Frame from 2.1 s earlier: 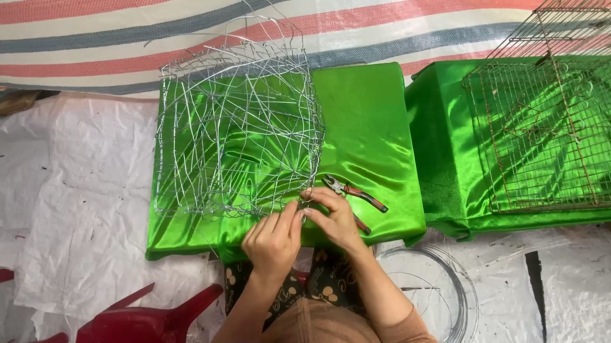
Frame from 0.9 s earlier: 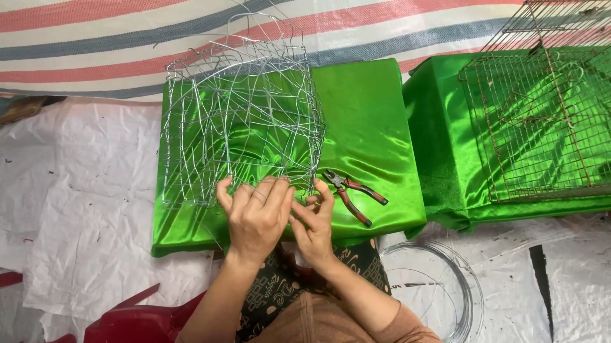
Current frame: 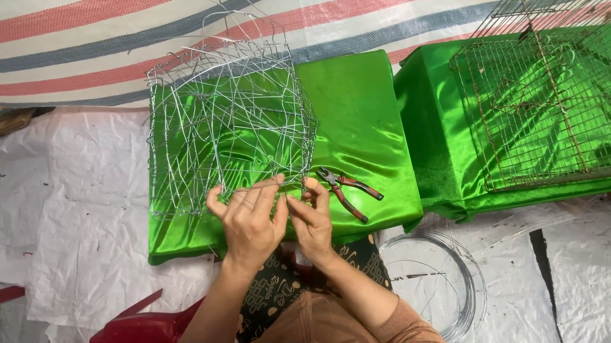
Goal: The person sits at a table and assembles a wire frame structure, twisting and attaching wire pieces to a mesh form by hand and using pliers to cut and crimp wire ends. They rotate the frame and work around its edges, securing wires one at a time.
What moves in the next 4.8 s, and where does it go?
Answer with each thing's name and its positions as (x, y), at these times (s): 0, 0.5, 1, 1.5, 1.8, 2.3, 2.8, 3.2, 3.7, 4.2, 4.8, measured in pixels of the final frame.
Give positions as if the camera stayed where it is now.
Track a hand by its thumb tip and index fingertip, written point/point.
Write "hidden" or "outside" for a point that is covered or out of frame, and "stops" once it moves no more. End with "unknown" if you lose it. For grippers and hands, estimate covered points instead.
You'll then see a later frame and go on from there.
left hand: (282, 189)/(281, 182) (287, 185)/(280, 189) (289, 185)/(281, 188) (287, 188)/(283, 184) (288, 187)/(283, 185) (286, 190)/(278, 186) (286, 189)/(278, 184) (278, 226)/(275, 219) (291, 202)/(279, 206) (288, 205)/(279, 212) (291, 204)/(282, 208)
right hand: (288, 208)/(283, 195) (303, 202)/(308, 188) (300, 198)/(301, 190) (297, 198)/(293, 201) (298, 193)/(293, 205) (300, 193)/(294, 203) (297, 191)/(295, 199) (293, 199)/(287, 202) (298, 196)/(297, 204) (292, 194)/(292, 204) (293, 212)/(295, 192)

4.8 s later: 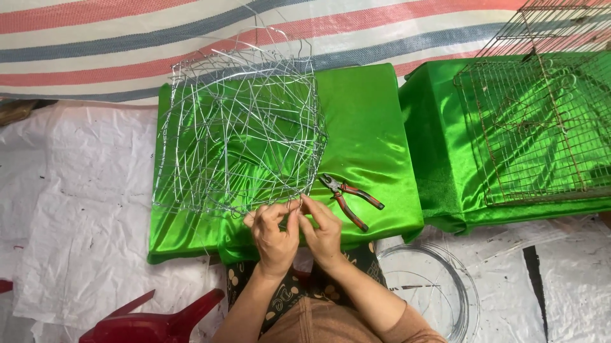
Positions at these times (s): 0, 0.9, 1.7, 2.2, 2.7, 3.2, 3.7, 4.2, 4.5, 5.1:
left hand: (297, 206)/(289, 209) (297, 209)/(288, 209) (299, 212)/(292, 211) (286, 215)/(290, 219) (283, 215)/(280, 211) (286, 218)/(283, 218) (281, 214)/(272, 213) (278, 213)/(268, 208) (278, 212)/(268, 206) (278, 217)/(262, 203)
right hand: (297, 214)/(301, 194) (293, 212)/(286, 200) (295, 211)/(288, 208) (295, 209)/(286, 206) (298, 208)/(291, 202) (297, 207)/(289, 205) stops

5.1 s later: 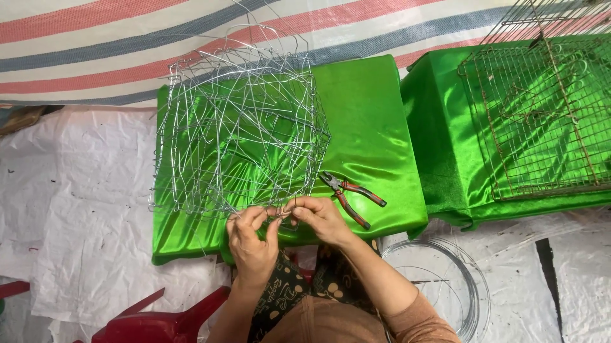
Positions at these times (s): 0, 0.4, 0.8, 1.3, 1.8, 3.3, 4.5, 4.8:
red and black handled pliers: (350, 194) (350, 194) (350, 194) (350, 194) (350, 194) (410, 214) (339, 198) (339, 197)
left hand: (276, 219)/(258, 207) (287, 248)/(273, 231) (299, 247)/(279, 224) (307, 252)/(281, 222) (283, 228)/(270, 217) (291, 216)/(283, 202) (296, 217)/(288, 209) (294, 218)/(289, 210)
right hand: (293, 213)/(285, 208) (296, 213)/(288, 203) (290, 215)/(289, 211) (290, 217)/(289, 216) (293, 219)/(293, 210) (393, 244)/(398, 234) (340, 214)/(340, 198) (347, 211)/(344, 197)

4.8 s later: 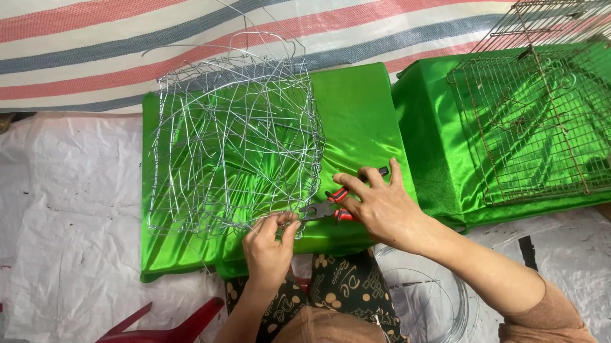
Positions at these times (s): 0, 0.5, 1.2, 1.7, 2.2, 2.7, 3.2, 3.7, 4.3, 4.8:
right hand: (348, 216)/(344, 201) (356, 214)/(355, 205) (356, 212)/(352, 202) (357, 207)/(355, 199) (349, 207)/(354, 198) (348, 201)/(354, 196) (352, 200)/(351, 193) (345, 209)/(351, 200) (357, 212)/(358, 197) (353, 211)/(356, 198)

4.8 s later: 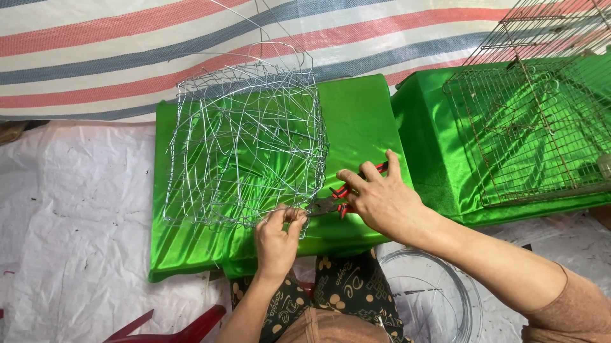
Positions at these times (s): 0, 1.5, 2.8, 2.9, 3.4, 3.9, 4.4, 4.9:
red and black handled pliers: (344, 198) (342, 195) (337, 195) (336, 195) (345, 191) (332, 214) (323, 216) (322, 216)
right hand: (354, 207)/(356, 195) (356, 193)/(357, 189) (350, 201)/(351, 179) (350, 201)/(353, 179) (362, 196)/(361, 177) (344, 235)/(329, 218) (325, 233)/(316, 227) (324, 228)/(322, 229)

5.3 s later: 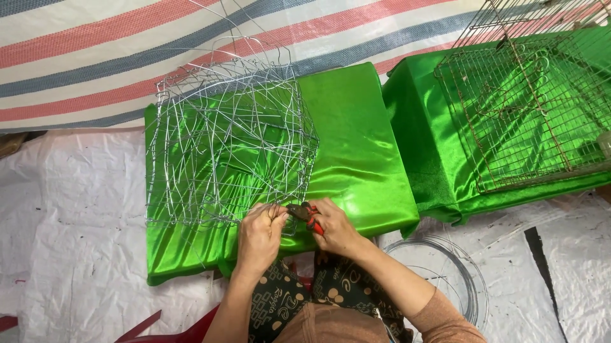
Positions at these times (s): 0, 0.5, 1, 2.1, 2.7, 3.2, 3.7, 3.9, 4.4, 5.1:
silver wire mesh frame: (231, 145) (230, 146) (227, 150) (232, 145) (223, 147) (228, 147) (229, 146) (230, 147) (237, 141) (235, 125)
red and black handled pliers: (309, 217) (310, 218) (342, 197) stops
left hand: (283, 215)/(284, 215) (275, 232)/(261, 197) (273, 222)/(267, 200) (246, 231)/(237, 228) (281, 208)/(250, 206) (274, 204)/(249, 205) (273, 202)/(248, 196) (269, 236)/(258, 235) (280, 233)/(279, 219) (288, 215)/(288, 196)
right hand: (313, 223)/(314, 227) (314, 227)/(307, 225) (347, 209)/(347, 202) (290, 218)/(298, 201) (278, 207)/(281, 199) (287, 202)/(277, 199) (296, 126)/(296, 125) (328, 149)/(326, 134) (303, 223)/(302, 212) (310, 209)/(320, 195)

